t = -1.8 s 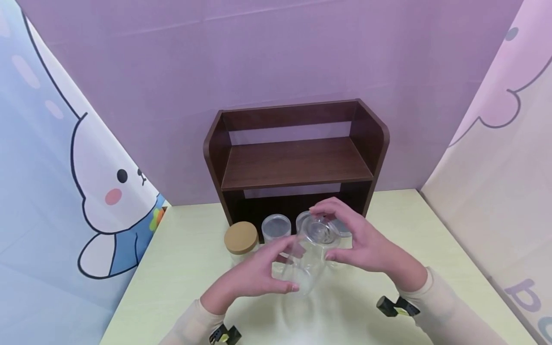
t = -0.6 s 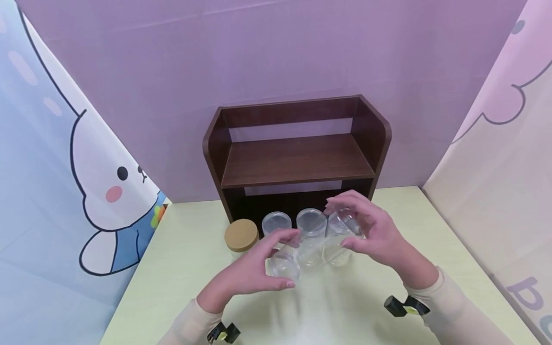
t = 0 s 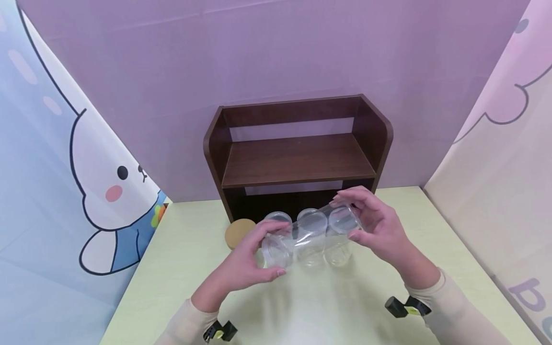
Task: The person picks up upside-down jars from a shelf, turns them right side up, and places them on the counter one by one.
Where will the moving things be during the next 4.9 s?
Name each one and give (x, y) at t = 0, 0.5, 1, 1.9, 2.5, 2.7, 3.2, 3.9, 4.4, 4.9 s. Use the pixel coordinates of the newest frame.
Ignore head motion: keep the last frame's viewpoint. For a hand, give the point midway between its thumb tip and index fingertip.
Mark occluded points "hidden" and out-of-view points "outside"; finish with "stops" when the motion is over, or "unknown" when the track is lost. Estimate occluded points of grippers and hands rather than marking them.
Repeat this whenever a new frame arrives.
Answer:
clear plastic jar with translucent lid: (310, 236) (305, 232) (297, 233) (295, 233) (293, 237) (294, 240) (296, 244) (298, 243) stops
left hand: (286, 249) (274, 240) (263, 235) (258, 229) (260, 228) (264, 231) (277, 237) (280, 236) (282, 232) (274, 231)
right hand: (341, 214) (337, 221) (329, 230) (324, 240) (319, 248) (316, 248) (305, 249) (302, 250) (302, 249) (306, 248)

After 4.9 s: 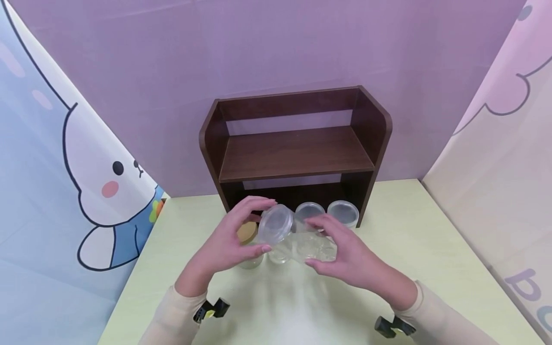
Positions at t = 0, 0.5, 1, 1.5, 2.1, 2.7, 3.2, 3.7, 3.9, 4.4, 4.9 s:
clear plastic jar with translucent lid: (298, 238) (307, 235) (321, 234) (345, 221) (378, 204) (384, 200) (381, 206) (375, 217) (373, 219) (371, 223) (370, 226)
left hand: (272, 226) (257, 221) (236, 211) (225, 205) (221, 205) stops
right hand: (304, 243) (312, 240) (326, 239) (353, 226) (381, 213) (388, 207) (385, 210) (378, 219) (377, 222) (374, 226) (373, 229)

